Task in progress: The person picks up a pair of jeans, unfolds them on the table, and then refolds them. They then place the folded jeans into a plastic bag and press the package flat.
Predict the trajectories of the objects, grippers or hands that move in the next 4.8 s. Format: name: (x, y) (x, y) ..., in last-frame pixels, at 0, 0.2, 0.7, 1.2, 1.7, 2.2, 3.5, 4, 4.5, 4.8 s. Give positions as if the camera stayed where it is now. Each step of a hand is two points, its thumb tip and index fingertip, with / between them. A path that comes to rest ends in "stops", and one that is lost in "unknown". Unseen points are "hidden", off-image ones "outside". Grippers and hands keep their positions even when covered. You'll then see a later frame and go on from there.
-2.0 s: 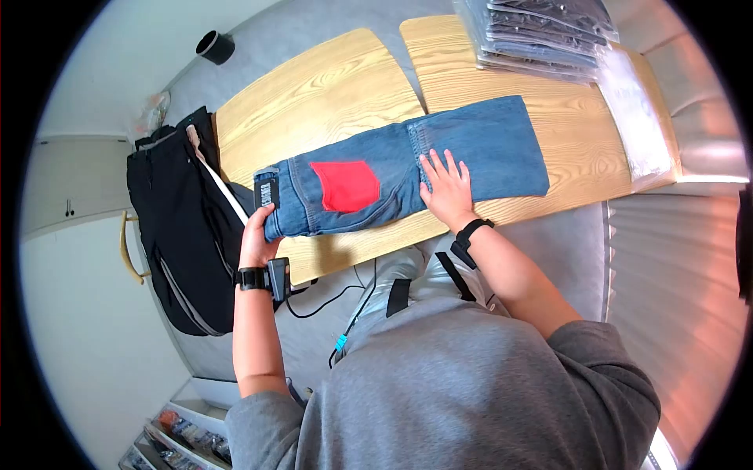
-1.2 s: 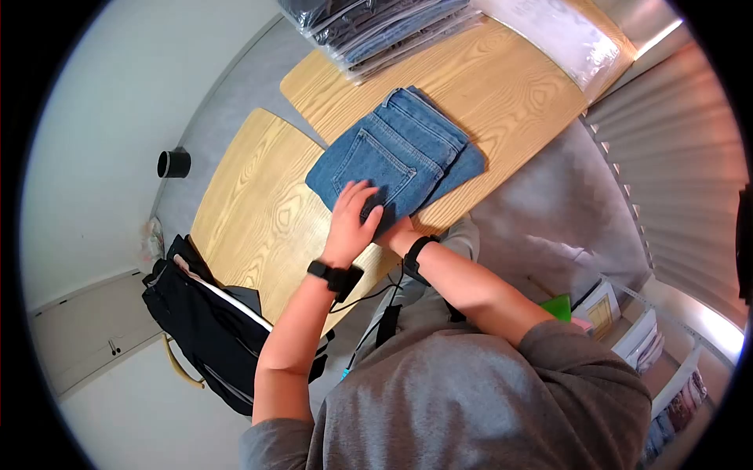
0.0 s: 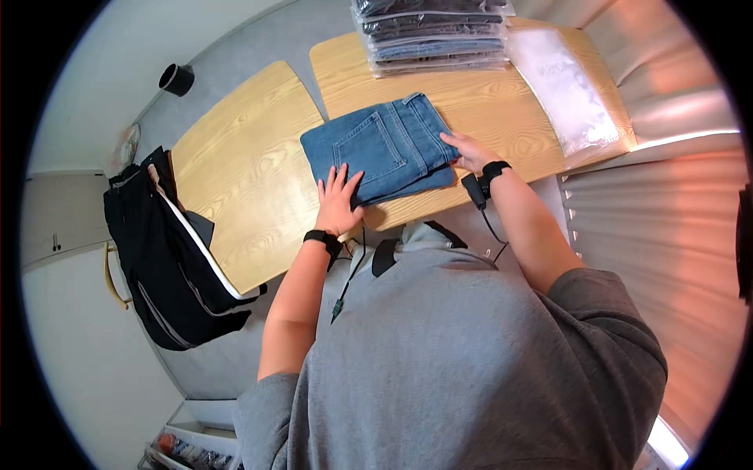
left hand: (360, 205)/(360, 170) (386, 195)/(373, 162) (379, 173)/(372, 164) (381, 180)/(372, 164) (369, 177)/(365, 159) (365, 179)/(372, 156) (376, 189)/(372, 161) (376, 188)/(370, 162) unknown
right hand: (440, 130)/(432, 132) (440, 130)/(433, 132) (440, 129)/(432, 135) (420, 169)/(400, 137) (415, 155)/(399, 142) (433, 156)/(417, 143) (545, 117)/(553, 108) (555, 106)/(555, 110) (562, 101)/(561, 102) (559, 98)/(559, 100)

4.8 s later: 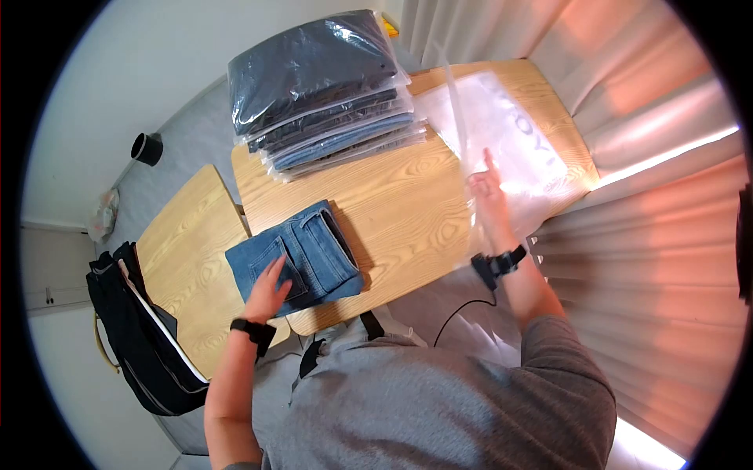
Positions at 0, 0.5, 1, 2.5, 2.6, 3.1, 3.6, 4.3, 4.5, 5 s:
blue denim jeans: (294, 258) (294, 258) (294, 258) (321, 251) (336, 253) (370, 265) (374, 246) (345, 268) (318, 296) (307, 322)
clear plastic bag: (482, 159) (394, 242) (276, 257) (216, 301) (211, 301) (221, 291) (219, 308) (221, 305) (214, 307) (206, 309)
left hand: (289, 282)/(284, 252) (350, 247)/(357, 234) (210, 282)/(210, 262) (178, 330)/(165, 324) (192, 329)/(178, 319) (241, 327)/(219, 301) (241, 352)/(234, 343) (261, 352)/(259, 352) (253, 343)/(249, 335) (245, 340)/(228, 326)
right hand: (468, 182)/(469, 183) (344, 301)/(345, 300) (370, 248)/(362, 252) (348, 247)/(347, 240) (366, 250)/(364, 244) (403, 267)/(401, 260) (410, 247)/(411, 230) (385, 267)/(375, 244) (351, 294)/(338, 275) (314, 306)/(310, 305)

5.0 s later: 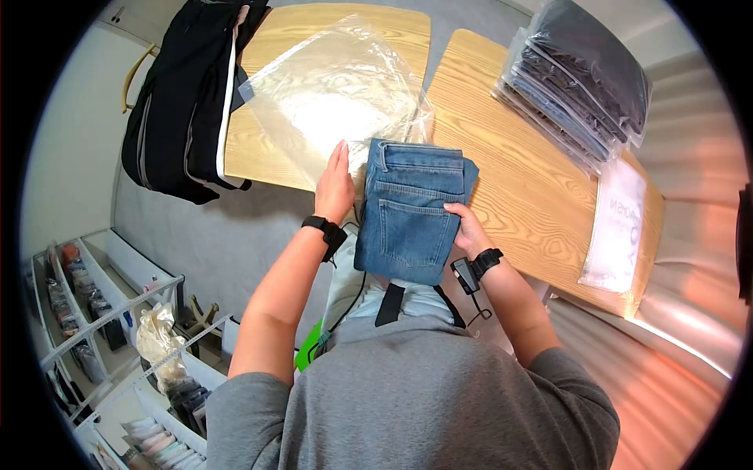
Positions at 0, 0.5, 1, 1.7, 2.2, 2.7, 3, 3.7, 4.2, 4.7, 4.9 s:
blue denim jeans: (413, 209) (399, 205) (390, 204) (369, 180) (357, 154) (355, 156) (353, 141) (347, 104) (314, 75) (342, 83) (351, 88)
clear plastic bag: (339, 106) (348, 103) (343, 107) (324, 111) (315, 104) (323, 107) (323, 105) (340, 106) (323, 106) (332, 112) (338, 123)
left hand: (344, 170)/(345, 141) (338, 178)/(343, 143) (341, 198)/(366, 179) (319, 219)/(339, 199) (314, 216)/(321, 190) (296, 202)/(277, 182) (285, 204)/(277, 179) (322, 214)/(315, 189) (313, 223)/(313, 198) (295, 232)/(300, 211) (285, 243)/(289, 224)
right hand: (447, 203)/(433, 198) (428, 197)/(420, 188) (414, 178)/(405, 182) (386, 146)/(379, 149) (380, 117)/(378, 123) (369, 159)/(369, 150) (371, 131)/(374, 124) (352, 99)/(359, 101) (309, 75)/(304, 79) (333, 93)/(332, 97) (335, 94)/(331, 104)

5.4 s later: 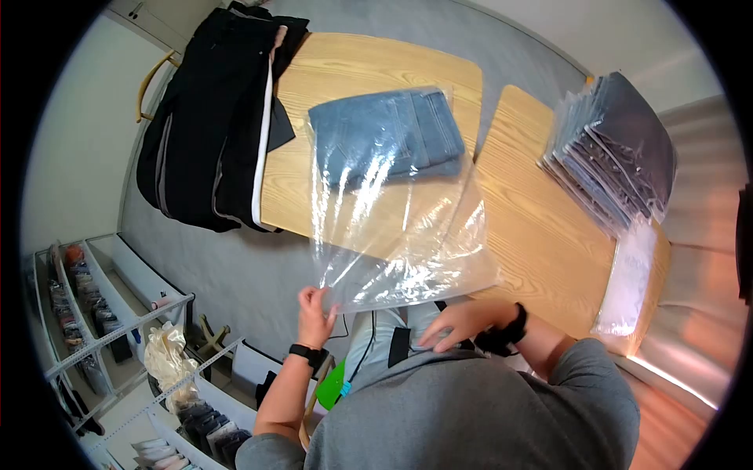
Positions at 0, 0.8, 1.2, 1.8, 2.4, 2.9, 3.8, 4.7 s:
blue denim jeans: (386, 137) (386, 137) (389, 149) (390, 162) (390, 162) (390, 162) (383, 169) (391, 184)
clear plastic bag: (398, 197) (401, 217) (401, 218) (395, 213) (394, 203) (392, 180) (389, 171) (394, 185)
left hand: (335, 304)/(326, 286) (333, 309)/(324, 290) (319, 303)/(309, 283) (307, 243)/(311, 218) (331, 228)/(348, 212) (315, 194)/(326, 201) (300, 149)/(309, 159) (309, 203)/(315, 215)
right hand: (437, 345)/(421, 333) (477, 299)/(474, 302) (478, 282)/(477, 290) (481, 232)/(484, 208) (457, 232)/(444, 215) (471, 205)/(470, 199) (488, 149)/(475, 155) (483, 210)/(474, 217)

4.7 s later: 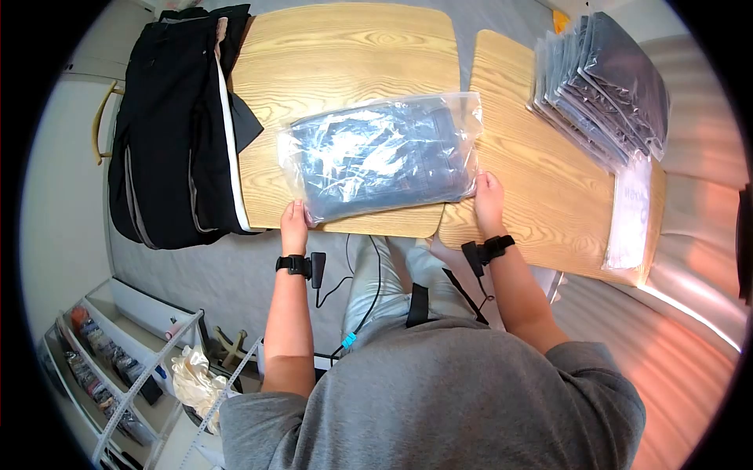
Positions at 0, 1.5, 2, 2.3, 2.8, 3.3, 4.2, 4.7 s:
clear plastic bag: (382, 155) (377, 147) (377, 147) (377, 147) (378, 147) (376, 141) stops
left hand: (296, 196)/(306, 206) (362, 169)/(362, 133) (363, 165)/(361, 133) (362, 165)/(361, 132) (351, 166)/(353, 134) (360, 176)/(359, 142) (354, 169)/(356, 135) (351, 171)/(354, 136)
right hand: (482, 165)/(473, 173) (382, 151)/(377, 124) (381, 147)/(377, 121) (390, 141)/(389, 117) (461, 90)/(460, 96) (385, 162)/(379, 136) (391, 151)/(381, 125) (418, 147)/(404, 126)

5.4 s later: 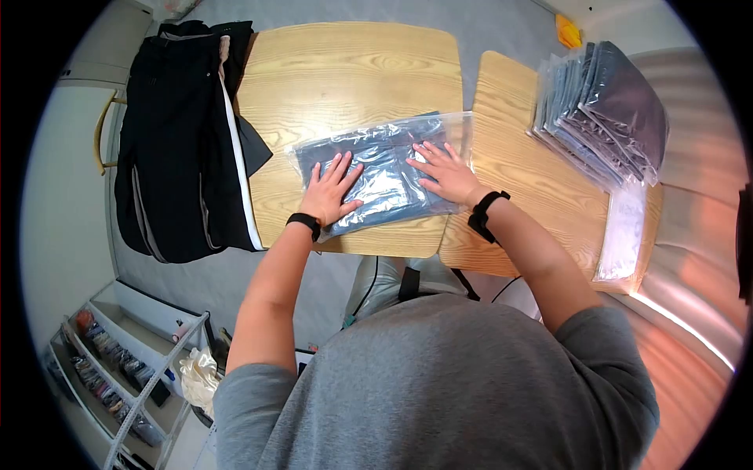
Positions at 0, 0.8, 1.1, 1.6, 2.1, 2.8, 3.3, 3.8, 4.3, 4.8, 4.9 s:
blue denim jeans: (376, 173) (379, 170) (381, 179) (357, 119) (367, 160) (380, 185) (381, 185) stops
clear plastic bag: (381, 172) (381, 168) (381, 177) (358, 119) (368, 160) (381, 185) (384, 185) stops
left hand: (358, 198)/(361, 165) (331, 222)/(340, 192) (299, 215)/(315, 174) (293, 171)/(280, 139) (286, 183)/(282, 167) (330, 230)/(316, 216) (327, 233)/(326, 234) (331, 235)/(333, 239) (354, 225)/(345, 197) (371, 206)/(372, 175) (370, 206)/(372, 175)
right hand: (423, 179)/(409, 158) (447, 200)/(431, 175) (458, 197)/(447, 165) (434, 127)/(442, 94) (451, 154)/(451, 135) (436, 235)/(452, 186) (445, 228)/(452, 212) (455, 223)/(454, 222) (411, 223)/(412, 200) (391, 200)/(384, 172) (390, 199)/(383, 171)

